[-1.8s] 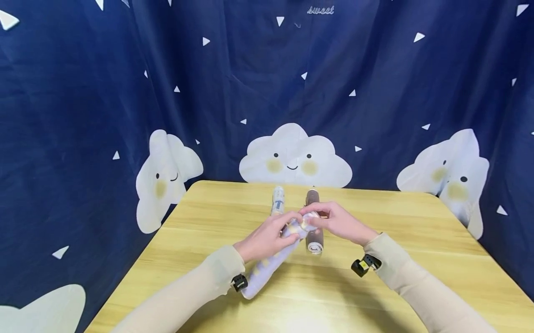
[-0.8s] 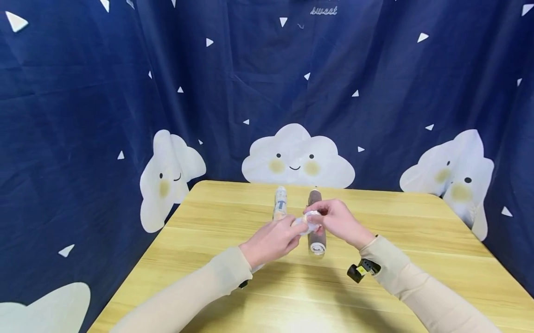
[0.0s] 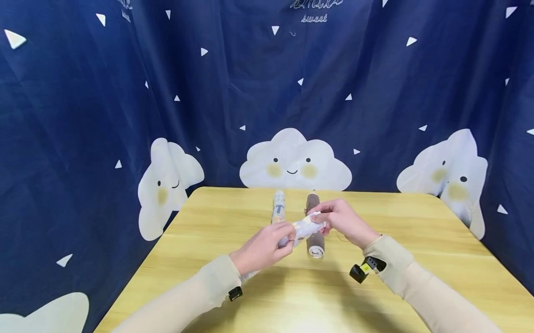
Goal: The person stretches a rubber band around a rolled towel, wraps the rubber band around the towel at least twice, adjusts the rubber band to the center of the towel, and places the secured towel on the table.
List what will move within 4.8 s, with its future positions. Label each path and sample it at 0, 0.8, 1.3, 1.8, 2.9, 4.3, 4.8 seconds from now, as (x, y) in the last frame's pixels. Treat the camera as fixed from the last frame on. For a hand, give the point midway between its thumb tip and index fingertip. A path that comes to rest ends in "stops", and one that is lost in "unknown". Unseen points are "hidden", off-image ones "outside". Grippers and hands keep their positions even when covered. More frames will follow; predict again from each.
purple and yellow rolled towel: (284, 242) (278, 252) (279, 249) (284, 244) stops
left hand: (291, 244) (294, 238) (294, 241) (297, 243) (295, 239) (300, 230) (299, 233)
right hand: (309, 219) (297, 223) (299, 222) (303, 219) (308, 220) (300, 216) (300, 217)

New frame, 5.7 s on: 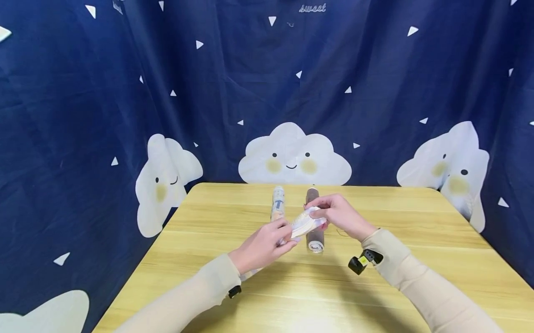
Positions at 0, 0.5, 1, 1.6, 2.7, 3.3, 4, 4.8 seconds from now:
purple and yellow rolled towel: (283, 243) (280, 247) (278, 244) (282, 237) (286, 236) stops
left hand: (291, 245) (292, 237) (287, 231) (296, 228) (289, 240) (289, 231) (298, 230) (298, 245)

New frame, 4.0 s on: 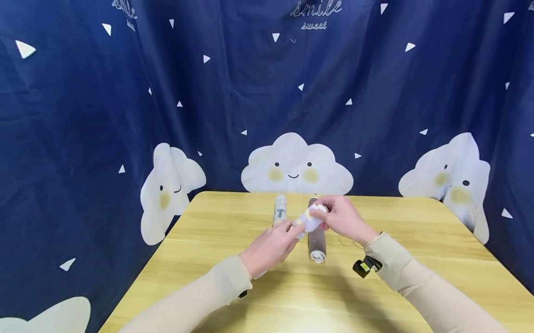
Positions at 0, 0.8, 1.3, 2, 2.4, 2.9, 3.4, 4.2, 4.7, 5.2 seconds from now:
left hand: (301, 237) (300, 252) (295, 247) (293, 241) (301, 240) (301, 236) (300, 238) (291, 247) (290, 242) (299, 242)

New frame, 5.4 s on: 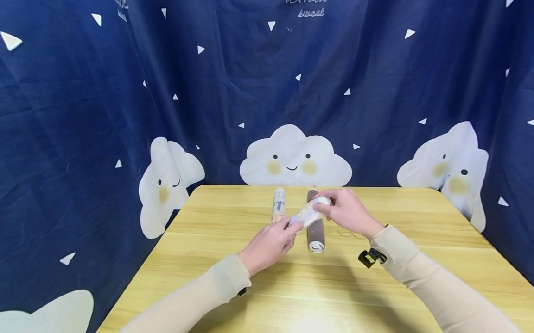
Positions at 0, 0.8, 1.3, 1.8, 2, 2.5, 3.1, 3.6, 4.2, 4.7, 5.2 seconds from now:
purple and yellow rolled towel: (290, 232) (291, 230) (290, 232) (292, 235) (291, 239) (295, 237) (297, 235) (297, 234) (296, 242) (301, 243) (301, 239)
thin rubber band: hidden hidden hidden (296, 231) (295, 232) (300, 234) hidden hidden (296, 237) (300, 242) (303, 239)
left hand: (297, 233) (297, 234) (293, 237) (294, 237) (293, 233) (302, 239) (301, 239) (296, 246) (295, 241) (303, 244) (303, 244)

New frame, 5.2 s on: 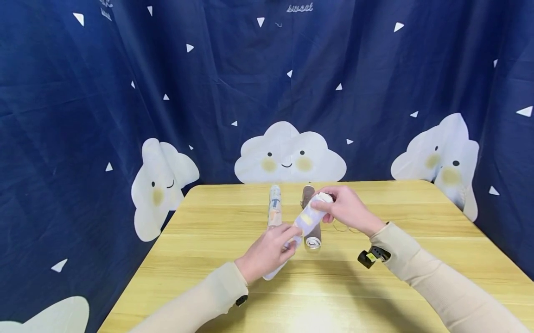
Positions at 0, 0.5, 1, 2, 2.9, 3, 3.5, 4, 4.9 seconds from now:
purple and yellow rolled towel: (296, 236) (295, 236) (293, 236) (246, 219) (237, 218) (238, 219) (238, 218) (238, 218) (238, 214)
thin rubber band: (298, 236) (296, 236) (295, 235) (246, 212) (240, 211) stops
left hand: (298, 242) (295, 244) (293, 240) (245, 209) (238, 209) (238, 210) (239, 209) (238, 206) (266, 207)
right hand: (310, 204) (312, 205) (309, 201) (321, 209) (330, 219) (331, 219) (334, 223) (336, 224) (341, 223)

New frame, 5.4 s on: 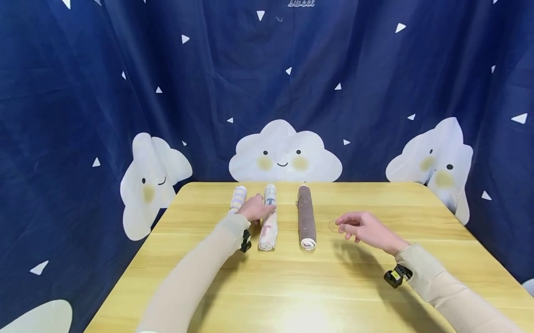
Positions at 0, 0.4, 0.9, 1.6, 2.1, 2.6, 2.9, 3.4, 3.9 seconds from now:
white patterned rolled towel: (270, 218) (269, 218) (269, 218) (265, 215) (268, 215) (269, 218) (265, 221) (263, 226) (262, 228)
left hand: (267, 205) (269, 213) (269, 212) (269, 203) (273, 203) (275, 208) (275, 214) (275, 219) (273, 222)

